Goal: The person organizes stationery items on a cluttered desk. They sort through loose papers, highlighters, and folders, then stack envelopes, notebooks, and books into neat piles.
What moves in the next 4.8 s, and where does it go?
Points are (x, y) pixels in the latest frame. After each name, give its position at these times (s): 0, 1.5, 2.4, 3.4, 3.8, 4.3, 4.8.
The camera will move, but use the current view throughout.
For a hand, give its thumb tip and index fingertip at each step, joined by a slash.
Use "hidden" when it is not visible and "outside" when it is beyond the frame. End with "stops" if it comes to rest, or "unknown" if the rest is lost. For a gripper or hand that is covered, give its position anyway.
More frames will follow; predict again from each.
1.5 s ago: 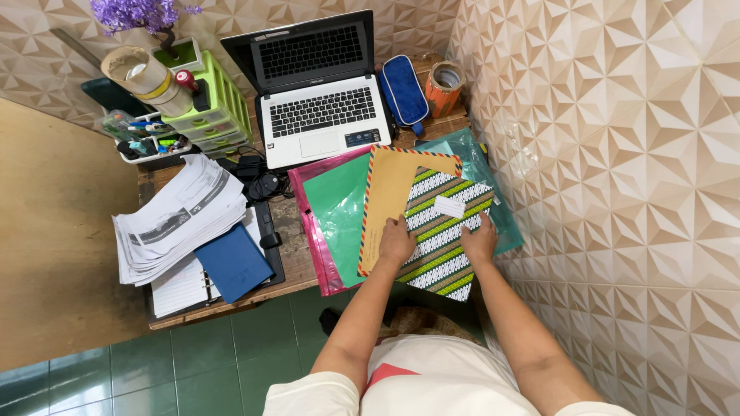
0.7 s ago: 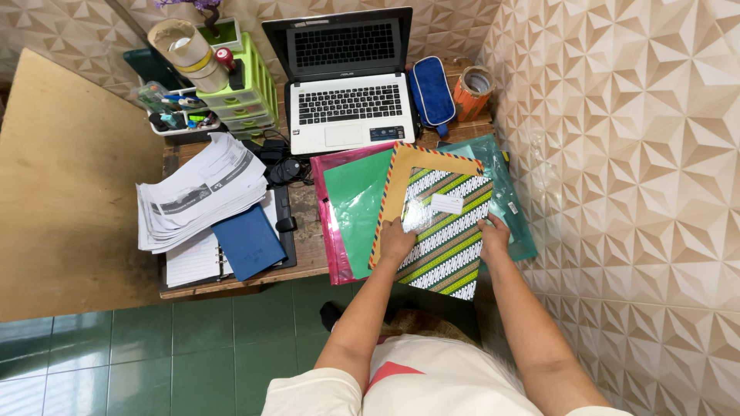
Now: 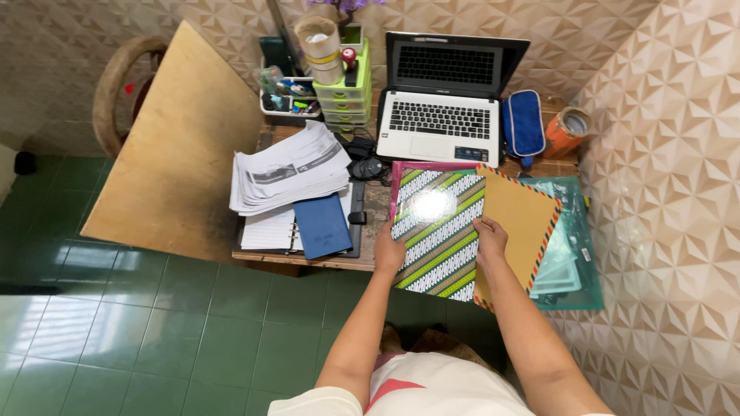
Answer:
green striped patterned notebook: (437, 233) (324, 203) (312, 195) stops
light brown envelope with striped border: (512, 237) (512, 237) (495, 234) (479, 231) (480, 229) (485, 220) (431, 203)
left hand: (402, 240)/(392, 220) (289, 219)/(278, 197) (396, 227)/(392, 196) (446, 237)/(440, 220) (442, 236)/(439, 220) (440, 231)/(439, 217) (380, 221)/(378, 207)
right hand: (474, 217)/(479, 214) (350, 209)/(354, 188) (442, 228)/(451, 216) (504, 257)/(525, 256) (509, 258)/(530, 255) (523, 256)/(533, 254) (466, 235)/(470, 229)

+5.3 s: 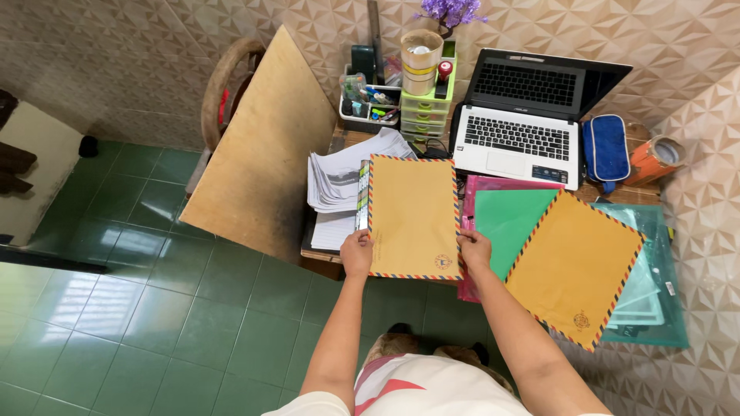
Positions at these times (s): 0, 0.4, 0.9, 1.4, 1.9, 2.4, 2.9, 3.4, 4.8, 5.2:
light brown envelope with striped border: (413, 217) (402, 216) (404, 213) (403, 212) (379, 204) (379, 204) (379, 204) (379, 204) (379, 204) hidden
darker brown envelope with striped border: (575, 268) (575, 268) (575, 268) (575, 268) (575, 261) (562, 261) (565, 264) (562, 260) (418, 208) (403, 211)
left hand: (371, 240)/(367, 231) (358, 240)/(353, 229) (361, 237)/(354, 226) (401, 232)/(390, 208) (494, 252)/(492, 223) (520, 272)/(512, 246) (519, 271)/(514, 247) (514, 260)/(513, 246) (376, 237)/(369, 225) (363, 237)/(357, 225)
right hand: (457, 235)/(459, 228) (443, 233)/(445, 228) (446, 230)/(447, 224) (466, 237)/(471, 224) (545, 267)/(557, 254) (579, 292)/(610, 288) (594, 302)/(616, 298) (604, 297)/(610, 297) (461, 227)/(465, 216) (443, 225)/(448, 211)

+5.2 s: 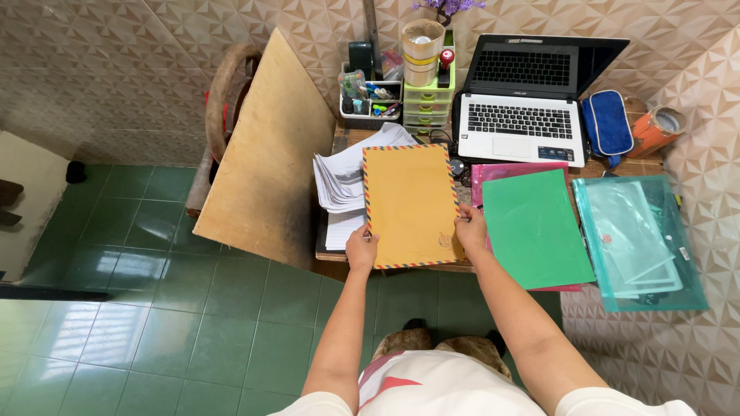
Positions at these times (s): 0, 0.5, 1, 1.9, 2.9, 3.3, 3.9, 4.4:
green plastic folder: (536, 228) (536, 228) (536, 228) (540, 226) (560, 231) (556, 233) (554, 224) (546, 225)
left hand: (377, 235)/(370, 223) (377, 238)/(370, 215) (437, 233)/(432, 210) (507, 260)/(496, 236) (509, 263)/(499, 239) (502, 260)/(491, 238) (500, 244)/(490, 240) (499, 254)/(487, 239)
right hand: (456, 216)/(460, 202) (459, 222)/(463, 206) (487, 230)/(493, 215) (560, 256)/(585, 240) (591, 249)/(595, 244) (588, 251)/(589, 243) (585, 247)/(582, 239) (579, 247)/(581, 241)

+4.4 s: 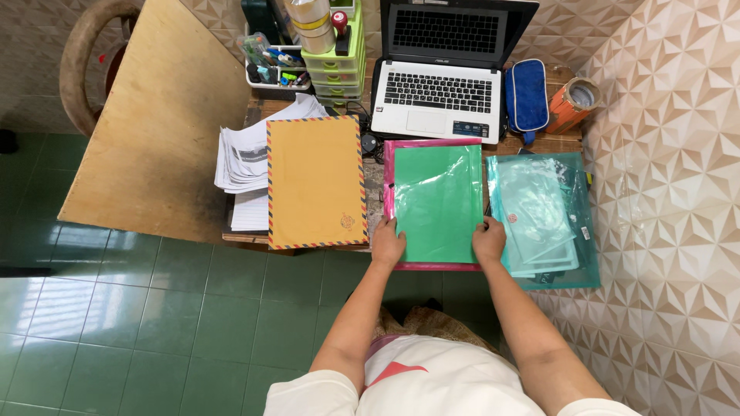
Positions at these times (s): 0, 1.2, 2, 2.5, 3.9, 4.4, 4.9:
green plastic folder: (438, 203) (435, 203) (432, 196) (429, 182) (332, 160) (313, 173) (311, 178)
pink plastic folder: (390, 199) (390, 199) (385, 192) (384, 183) (281, 170) (266, 179) (266, 182)
left hand: (402, 233)/(393, 218) (396, 235)/(390, 217) (397, 234)/(388, 212) (399, 231)/(391, 208) (286, 192)/(274, 186) (268, 202)/(261, 197) (262, 206)/(257, 194)
right hand: (481, 222)/(484, 216) (468, 208)/(475, 210) (465, 202)/(475, 194) (461, 186)/(470, 181) (372, 160)/(373, 152) (350, 181)/(353, 159) (349, 189)/(352, 173)

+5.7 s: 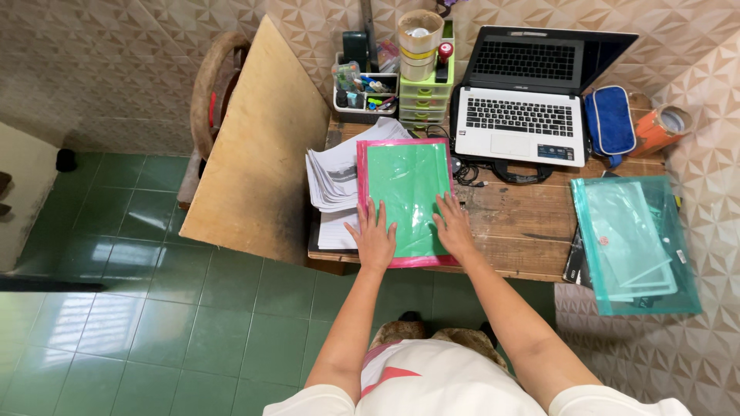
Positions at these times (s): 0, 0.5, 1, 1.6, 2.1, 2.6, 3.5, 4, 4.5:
teal translucent plastic folder: (634, 244) (634, 244) (634, 244) (619, 244) (617, 244) (616, 246) (557, 215) (432, 199) (406, 199)
left hand: (395, 225)/(380, 201) (463, 228)/(452, 202) (553, 252)/(547, 225) (588, 259)/(573, 243) (593, 256)/(578, 241) (582, 250)/(564, 242) (510, 224)/(504, 206) (385, 216)/(376, 200) (357, 215)/(357, 195)
right hand: (435, 217)/(438, 196) (474, 225)/(482, 204) (590, 244)/(608, 232) (659, 260)/(687, 249) (666, 257)/(683, 248) (671, 258)/(687, 252) (615, 229)/(618, 224) (482, 206)/(480, 200) (454, 205)/(451, 200)

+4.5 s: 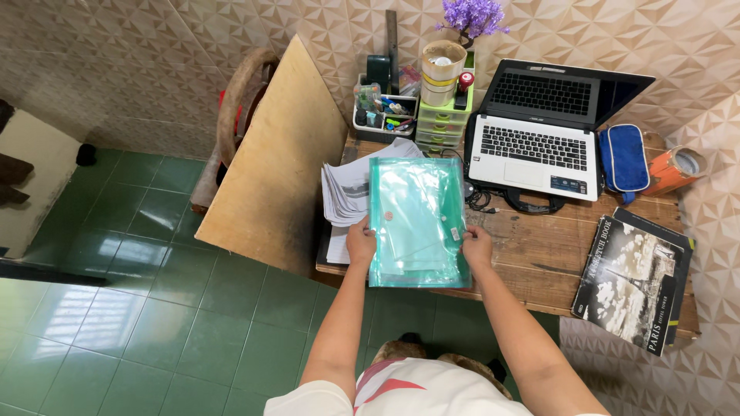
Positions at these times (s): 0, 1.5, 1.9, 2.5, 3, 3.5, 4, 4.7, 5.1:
black Paris sketchbook: (627, 284) (627, 284) (606, 279) (589, 281) (588, 285) (584, 282) (532, 245) (416, 215) (416, 220)
left hand: (369, 233)/(371, 214) (501, 260)/(495, 231) (562, 288)/(558, 261) (582, 304)/(570, 277) (583, 295)/(569, 276) (572, 288)/(573, 266) (509, 265)/(511, 242) (382, 247)/(374, 226) (379, 248)/(372, 227)
right hand: (465, 232)/(462, 226) (544, 267)/(549, 254) (605, 298)/(617, 288) (636, 315)/(662, 312) (647, 313)/(662, 314) (648, 314)/(650, 313) (585, 277)/(586, 273) (456, 235)/(455, 226) (452, 236)/(452, 228)

